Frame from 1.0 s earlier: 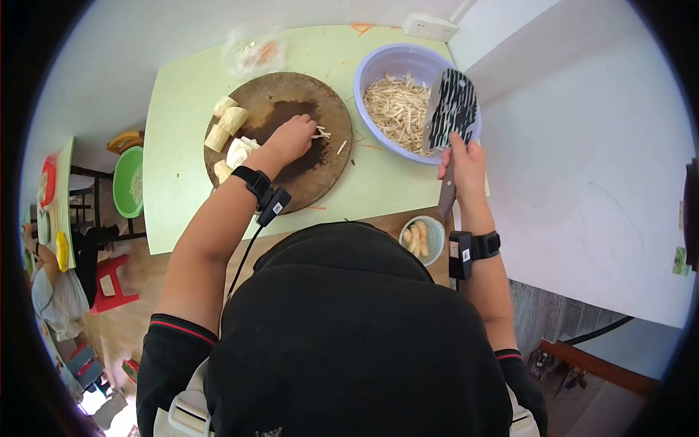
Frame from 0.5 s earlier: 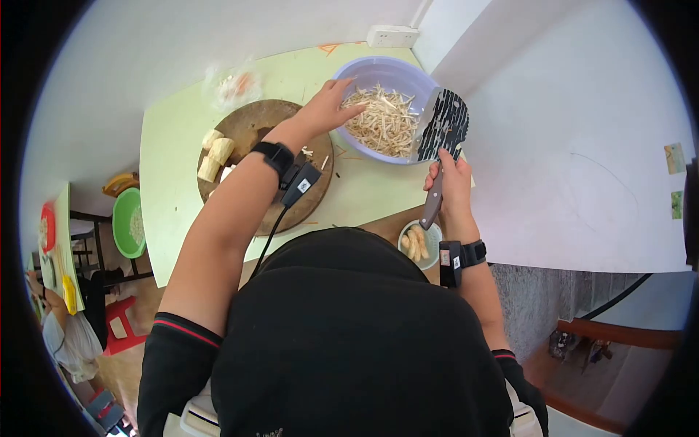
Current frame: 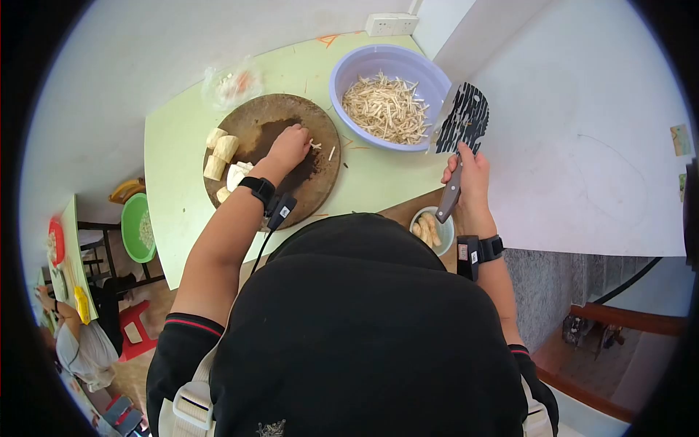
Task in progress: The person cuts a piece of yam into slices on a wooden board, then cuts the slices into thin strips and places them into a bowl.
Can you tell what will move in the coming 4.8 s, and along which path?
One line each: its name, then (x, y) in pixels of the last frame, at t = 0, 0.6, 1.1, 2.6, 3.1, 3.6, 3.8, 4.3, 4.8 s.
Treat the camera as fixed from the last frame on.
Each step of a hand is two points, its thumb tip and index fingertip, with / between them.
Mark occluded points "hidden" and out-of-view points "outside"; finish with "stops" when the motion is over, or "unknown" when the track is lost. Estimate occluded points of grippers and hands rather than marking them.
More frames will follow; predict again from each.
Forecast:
cleaver with black patterned blade: (460, 131) (459, 136) (458, 137) (451, 122) (454, 122) (460, 125) (465, 126) (481, 110) (421, 126)
left hand: (307, 146)/(303, 142) (327, 150)/(324, 138) (323, 147)/(325, 144) (316, 141)/(317, 133) (374, 120)/(379, 110) (376, 148)/(382, 138) (374, 150)/(382, 138) (373, 151)/(383, 137) (308, 138)/(309, 133)
right hand: (461, 142)/(460, 153) (461, 146)/(459, 156) (460, 147)/(459, 158) (454, 132)/(453, 141) (456, 132)/(455, 141) (458, 134)/(455, 140) (461, 136)/(458, 143) (477, 124)/(477, 134) (450, 141)/(445, 124)

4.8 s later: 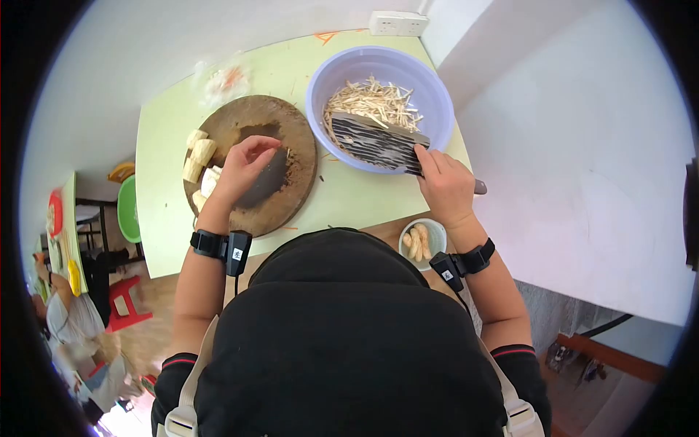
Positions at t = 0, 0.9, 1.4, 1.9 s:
cleaver with black patterned blade: (391, 147) (386, 169) (291, 157) (283, 165)
left hand: (273, 152)/(276, 145) (321, 112)/(318, 100) (243, 207)/(242, 199) (222, 204)/(210, 203)
right hand: (424, 167)/(419, 148) (420, 188)/(415, 165) (319, 183)/(321, 170) (305, 186)/(307, 175)

